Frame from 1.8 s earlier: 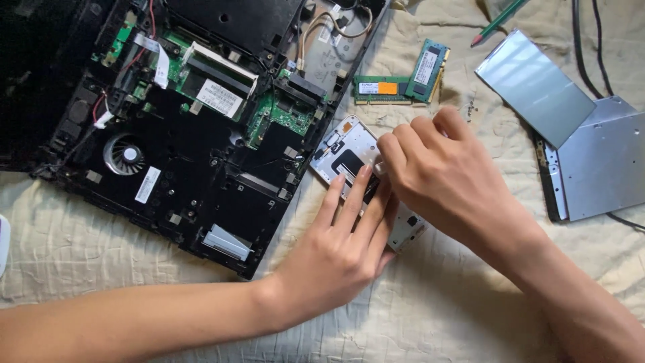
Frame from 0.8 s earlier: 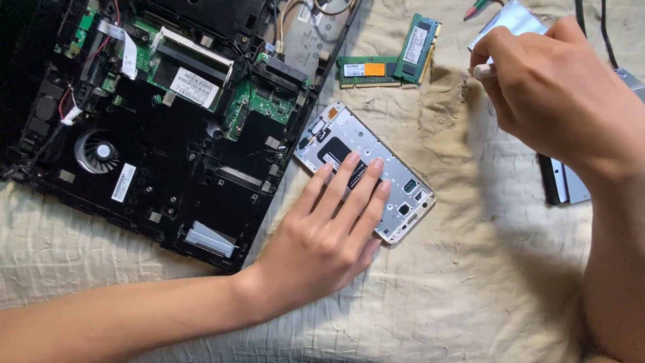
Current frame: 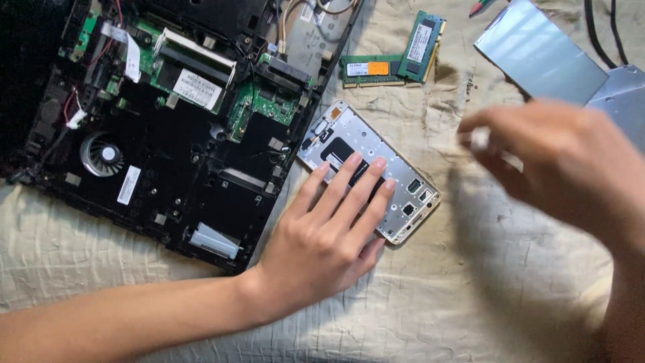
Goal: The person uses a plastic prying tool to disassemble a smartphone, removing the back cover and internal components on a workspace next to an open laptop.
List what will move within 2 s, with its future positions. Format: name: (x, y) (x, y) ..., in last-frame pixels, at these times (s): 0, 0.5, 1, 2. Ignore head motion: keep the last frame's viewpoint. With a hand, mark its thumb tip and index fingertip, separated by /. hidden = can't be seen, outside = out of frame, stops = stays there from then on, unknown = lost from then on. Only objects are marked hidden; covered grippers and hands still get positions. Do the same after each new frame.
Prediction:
small white-handled screwdriver tool: (484, 143) (424, 193) (427, 183) (500, 171)
right hand: (480, 147)/(471, 135) (447, 194)/(439, 181) (455, 172)/(450, 164) (479, 176)/(485, 170)

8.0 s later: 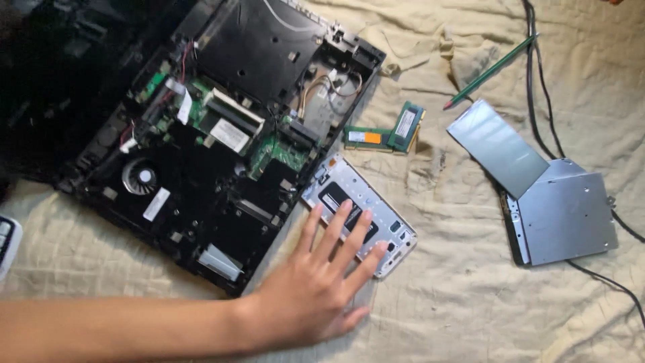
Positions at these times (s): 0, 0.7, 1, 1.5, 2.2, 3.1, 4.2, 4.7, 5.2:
silver Samsung smartphone chassis: (359, 216) (371, 243) (371, 237) (379, 244) stops
small white-handled screwdriver tool: hidden (497, 212) (411, 180) (390, 171) (377, 173) (378, 177) hidden hidden hidden
left hand: (371, 308)/(383, 242) (364, 306)/(379, 282) (363, 299)/(375, 279) (378, 299)/(382, 230) (381, 305)/(383, 224) (385, 313)/(384, 227) (389, 306)/(388, 228) (387, 305)/(385, 225) (388, 305)/(383, 223)

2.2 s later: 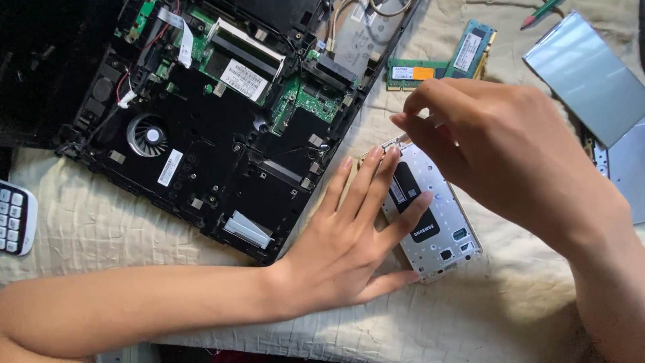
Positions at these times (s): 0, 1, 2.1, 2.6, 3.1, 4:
right hand: (404, 121)/(429, 125) (411, 131)/(418, 124) (421, 145)/(368, 99) (395, 140)/(404, 79) (412, 127)/(389, 88) (425, 132)/(396, 114)

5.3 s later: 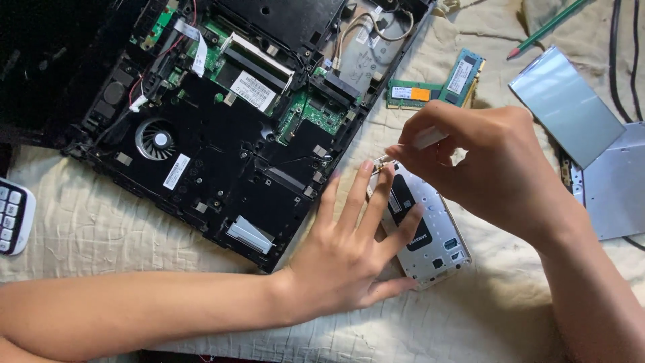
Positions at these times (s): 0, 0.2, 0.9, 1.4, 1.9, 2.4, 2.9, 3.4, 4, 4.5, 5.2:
small white-handled screwdriver tool: (419, 142) (415, 143) hidden hidden hidden hidden hidden hidden (430, 141) (423, 139) (433, 144)
right hand: (398, 156)/(410, 151) (396, 155)/(407, 147) (376, 157)/(355, 119) (372, 149)/(390, 143) (376, 147)/(385, 134) (398, 162)/(373, 125) (375, 155)/(411, 163) (387, 155)/(393, 130) (417, 160)/(416, 128) (411, 156)/(414, 140) (413, 159)/(422, 155)

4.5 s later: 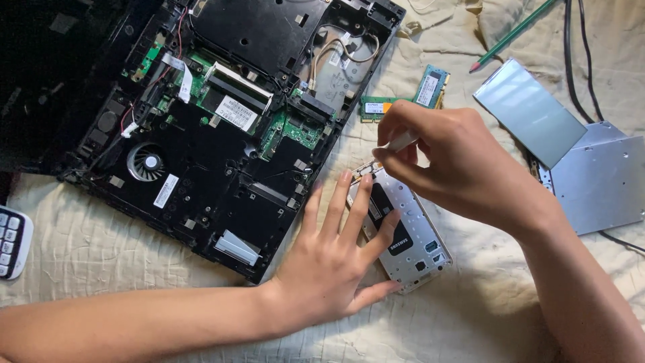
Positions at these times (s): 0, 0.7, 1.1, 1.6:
small white-handled screwdriver tool: (395, 146) (404, 150) (400, 148) (492, 108)
right hand: (386, 162)/(387, 148) (387, 164)/(395, 161) (381, 161)/(389, 160) (457, 125)/(468, 111)

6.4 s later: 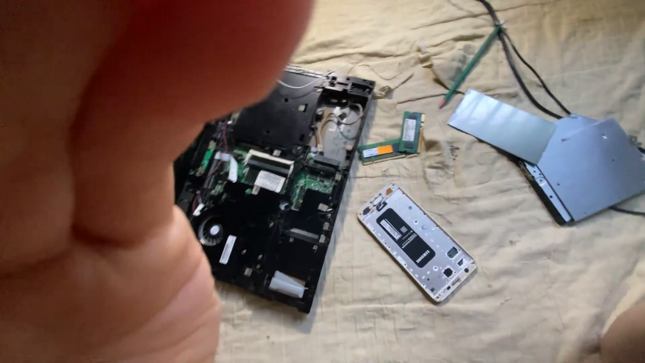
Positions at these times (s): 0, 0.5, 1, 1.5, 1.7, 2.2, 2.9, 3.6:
silver Samsung smartphone chassis: (417, 243) (417, 243) (417, 243) (389, 212) (386, 220) (352, 117) (293, 98) (333, 163)
small white-handled screwdriver tool: hidden hidden hidden hidden hidden hidden (367, 188) (389, 197)

